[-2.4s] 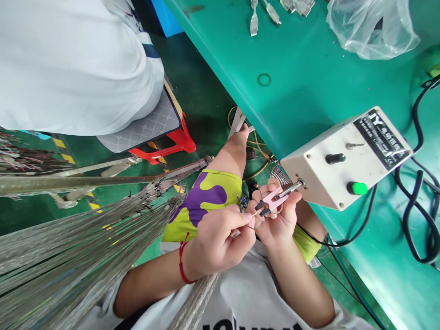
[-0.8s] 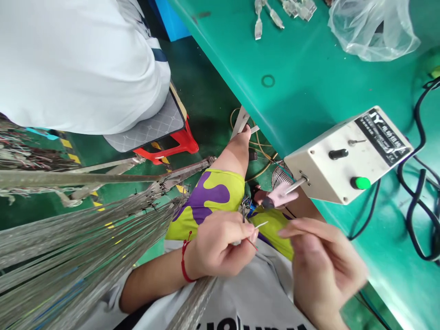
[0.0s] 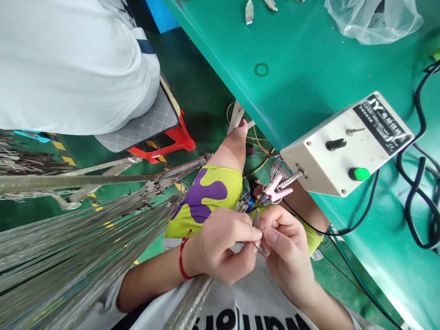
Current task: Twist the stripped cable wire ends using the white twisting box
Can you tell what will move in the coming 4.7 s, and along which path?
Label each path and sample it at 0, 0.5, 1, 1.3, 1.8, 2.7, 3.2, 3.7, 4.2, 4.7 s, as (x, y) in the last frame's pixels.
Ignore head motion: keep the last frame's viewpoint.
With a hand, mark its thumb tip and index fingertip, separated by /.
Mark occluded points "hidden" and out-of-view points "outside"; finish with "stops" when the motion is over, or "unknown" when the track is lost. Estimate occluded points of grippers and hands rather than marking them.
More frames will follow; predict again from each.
silver cable with stripped wire ends: (253, 242) (256, 233) (249, 232) (247, 231) (235, 224) (239, 216) (240, 214) (238, 215) (236, 219) (239, 232)
left hand: (255, 237)/(265, 246) (256, 240)/(260, 249) (254, 228)/(255, 235) (252, 230)/(252, 230) (245, 214)/(249, 218) (247, 207)/(253, 211) (247, 207)/(254, 212) (250, 210)/(252, 211) (244, 213)/(246, 216) (247, 221)/(253, 228)
right hand: (262, 227)/(261, 234) (259, 220)/(260, 227) (255, 237)/(254, 233) (255, 235)/(253, 235) (283, 201)/(263, 215) (290, 185)/(267, 183) (294, 188)/(263, 181) (349, 208)/(350, 177) unknown

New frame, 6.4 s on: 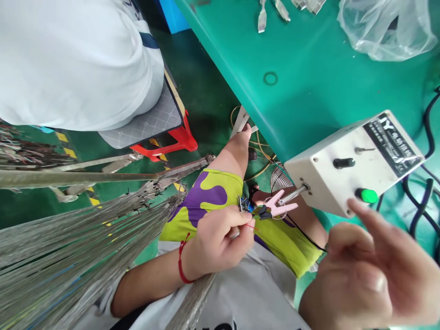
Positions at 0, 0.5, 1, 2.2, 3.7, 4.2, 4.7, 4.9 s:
silver cable with stripped wire ends: (238, 228) (233, 246) (257, 254) (231, 237) (242, 229) (239, 228) (224, 232) (230, 236)
left hand: (247, 219)/(251, 225) (243, 233)/(248, 239) (262, 266)/(265, 268) (242, 224)/(243, 232) (257, 215)/(254, 225) (250, 217)/(249, 226) (238, 223)/(238, 229) (243, 227)/(244, 228)

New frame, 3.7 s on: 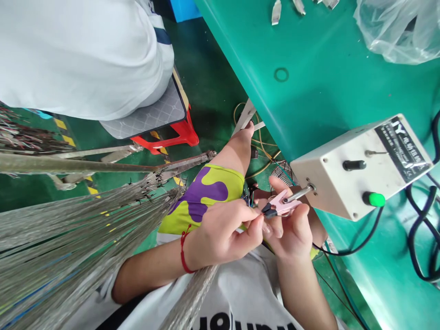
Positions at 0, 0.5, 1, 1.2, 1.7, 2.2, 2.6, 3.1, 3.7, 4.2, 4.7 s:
silver cable with stripped wire ends: (245, 225) (242, 224) (227, 227) (233, 232) (238, 234) (240, 227) (244, 226) (241, 225) (245, 240) (246, 227) (211, 210)
left hand: (261, 212)/(257, 222) (253, 214)/(253, 223) (241, 219)/(242, 225) (245, 223)/(247, 225) (251, 219)/(250, 231) (250, 212)/(252, 225) (257, 213)/(255, 223) (252, 211)/(254, 221) (250, 241)/(252, 253) (239, 222)/(251, 209) (229, 203)/(225, 208)

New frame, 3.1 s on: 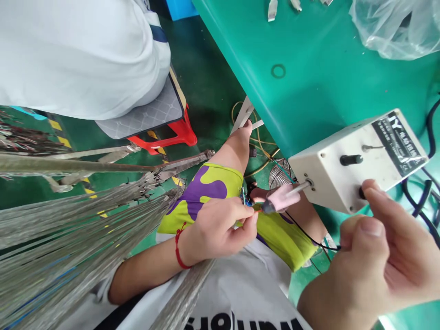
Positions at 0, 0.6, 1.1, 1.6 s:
silver cable with stripped wire ends: (241, 222) (245, 237) (246, 223) (210, 208)
left hand: (252, 207)/(253, 217) (249, 237)/(251, 249) (239, 218)/(250, 205) (228, 201)/(224, 206)

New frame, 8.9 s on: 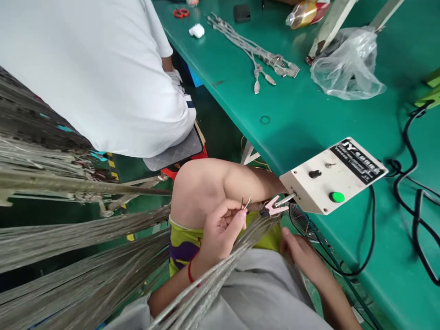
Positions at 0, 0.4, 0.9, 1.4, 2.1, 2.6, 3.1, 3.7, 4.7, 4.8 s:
silver cable with stripped wire ends: (238, 214) (253, 236) (256, 232) (255, 232) (261, 238) (266, 245) (255, 239) (255, 240) (251, 233) (250, 232)
left hand: (247, 207)/(244, 215) (260, 238)/(251, 243) (263, 232)/(255, 239) (259, 232)/(251, 239) (263, 240)/(249, 245) (270, 248)/(256, 253) (264, 246)/(254, 248) (263, 243)/(255, 245) (255, 233)/(251, 239) (255, 233)/(252, 237)
right hand: (276, 229)/(284, 256) (262, 232)/(260, 229) (262, 229)/(262, 233) (264, 228)/(265, 235) (267, 241)/(266, 244) (276, 240)/(279, 246) (272, 243)/(269, 233) (269, 231)/(259, 238) (257, 231)/(258, 229) (257, 231)/(258, 229)

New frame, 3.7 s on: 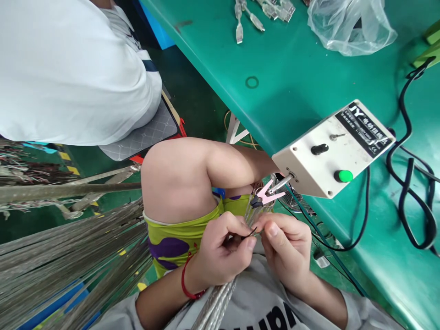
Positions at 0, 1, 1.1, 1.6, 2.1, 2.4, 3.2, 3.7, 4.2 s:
pink spring clip with black tips: (265, 195) (265, 195) (265, 195) (266, 196) (258, 188) stops
silver cable with stripped wire ends: (246, 237) (241, 231) (241, 231) (225, 218) (218, 205) (223, 205) (227, 206) (224, 204) (209, 208)
left hand: (257, 239)/(247, 243) (246, 231)/(241, 237) (246, 232)/(243, 235) (233, 212)/(230, 218) (223, 201)/(222, 204) (235, 199)/(229, 207) (238, 200)/(232, 209) (233, 199)/(230, 206) (218, 207)/(214, 211)
right hand: (263, 225)/(251, 233) (249, 228)/(249, 225) (249, 229)/(250, 225) (288, 192)/(250, 188) (279, 178)/(248, 176) (277, 179)/(251, 176) (278, 180)/(243, 179) (343, 237)/(331, 210) (334, 229)/(315, 210)

